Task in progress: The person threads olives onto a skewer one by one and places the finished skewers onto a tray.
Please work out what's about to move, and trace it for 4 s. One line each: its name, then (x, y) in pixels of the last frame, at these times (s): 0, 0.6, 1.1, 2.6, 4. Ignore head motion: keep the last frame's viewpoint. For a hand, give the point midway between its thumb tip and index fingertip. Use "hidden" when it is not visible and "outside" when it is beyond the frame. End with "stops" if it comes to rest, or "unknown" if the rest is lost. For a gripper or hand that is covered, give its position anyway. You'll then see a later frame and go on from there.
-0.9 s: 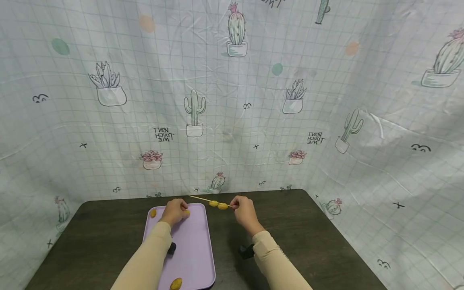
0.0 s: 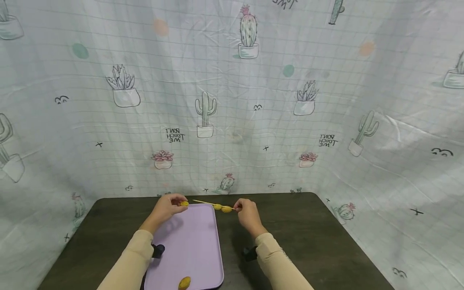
yellow-green olive: (218, 207) (214, 210) (214, 210) (212, 212) (210, 214)
yellow-green olive: (184, 204) (185, 206) (184, 206) (189, 210) (193, 211)
left hand: (196, 204) (198, 205) (197, 206) (202, 210) (206, 211)

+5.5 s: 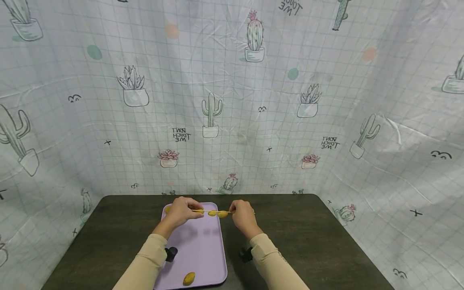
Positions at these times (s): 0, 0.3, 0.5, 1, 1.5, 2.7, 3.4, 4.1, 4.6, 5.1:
wooden skewer: (210, 212) (209, 212) (209, 212) (209, 212) (209, 212) (222, 209) stops
yellow-green olive: (223, 214) (222, 214) (222, 214) (222, 214) (222, 214) (232, 213) stops
yellow-green olive: (212, 213) (211, 213) (211, 213) (211, 214) (211, 214) (223, 210) stops
yellow-green olive: (199, 211) (199, 212) (200, 212) (201, 212) (201, 212) (214, 209) stops
yellow-green olive: (189, 279) (189, 279) (189, 279) (189, 279) (189, 279) (190, 278) (191, 269) (186, 237) (187, 211) (188, 206)
left hand: (211, 211) (212, 212) (212, 212) (214, 213) (214, 213) (200, 276) (196, 271) (195, 239) (196, 210) (198, 206)
right hand: (240, 212) (240, 211) (239, 211) (239, 211) (240, 212) (251, 213) stops

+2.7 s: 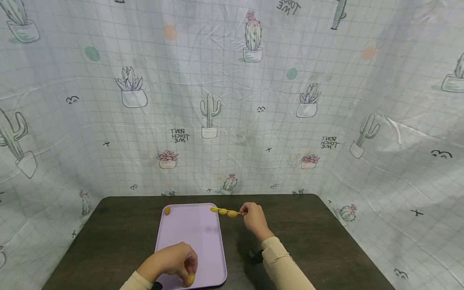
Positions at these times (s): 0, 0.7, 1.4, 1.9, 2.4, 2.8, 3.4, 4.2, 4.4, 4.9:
yellow-green olive: (190, 280) (191, 271) (185, 239) (186, 212) (187, 207) (189, 207) (190, 207) (192, 210) stops
left hand: (199, 277) (195, 272) (194, 240) (195, 211) (197, 207) (198, 207) (200, 208) (202, 210) stops

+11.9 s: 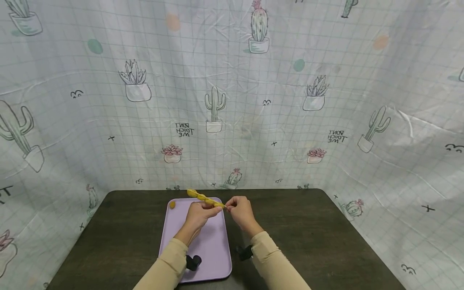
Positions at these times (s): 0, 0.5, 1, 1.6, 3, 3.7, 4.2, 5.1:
wooden skewer: (207, 199) (209, 199) (210, 200) (208, 200) (210, 202) (212, 203) (213, 204) (221, 201)
yellow-green olive: (219, 205) (223, 206) (223, 206) (222, 208) (224, 208) (225, 208) (226, 209) (234, 207)
yellow-green olive: (210, 201) (212, 200) (212, 201) (213, 204) (215, 205) (217, 204) (218, 205) (226, 203)
yellow-green olive: (202, 197) (204, 196) (204, 198) (202, 200) (203, 202) (209, 202) (209, 203) (218, 200)
yellow-green olive: (192, 193) (195, 192) (195, 194) (193, 196) (194, 198) (197, 196) (200, 199) (209, 196)
left hand: (228, 206) (223, 202) (221, 201) (220, 201) (216, 202) (208, 195) (211, 198) (182, 202)
right hand: (236, 207) (238, 206) (239, 207) (238, 208) (240, 208) (242, 208) (243, 208) (250, 207)

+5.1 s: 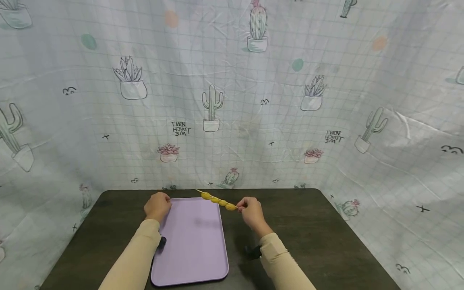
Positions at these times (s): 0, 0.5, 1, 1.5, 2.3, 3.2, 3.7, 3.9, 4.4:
wooden skewer: (218, 201) (219, 201) (220, 202) (218, 205) (217, 210) (215, 211) (217, 212) (216, 212) (213, 210)
yellow-green olive: (223, 203) (223, 203) (224, 206) (222, 206) (221, 211) (220, 212) (222, 213) (221, 213) (217, 211)
yellow-green olive: (215, 200) (216, 200) (216, 202) (214, 205) (213, 210) (212, 211) (213, 212) (212, 213) (209, 210)
yellow-green olive: (206, 196) (207, 197) (207, 198) (205, 201) (204, 208) (202, 209) (203, 211) (202, 211) (200, 208)
yellow-green olive: hidden hidden (181, 193) (186, 198) (191, 205) (189, 205) (191, 208) (192, 208) (189, 205)
left hand: (179, 202) (177, 203) (192, 193) (195, 195) (201, 199) (200, 204) (203, 207) (203, 207) (200, 203)

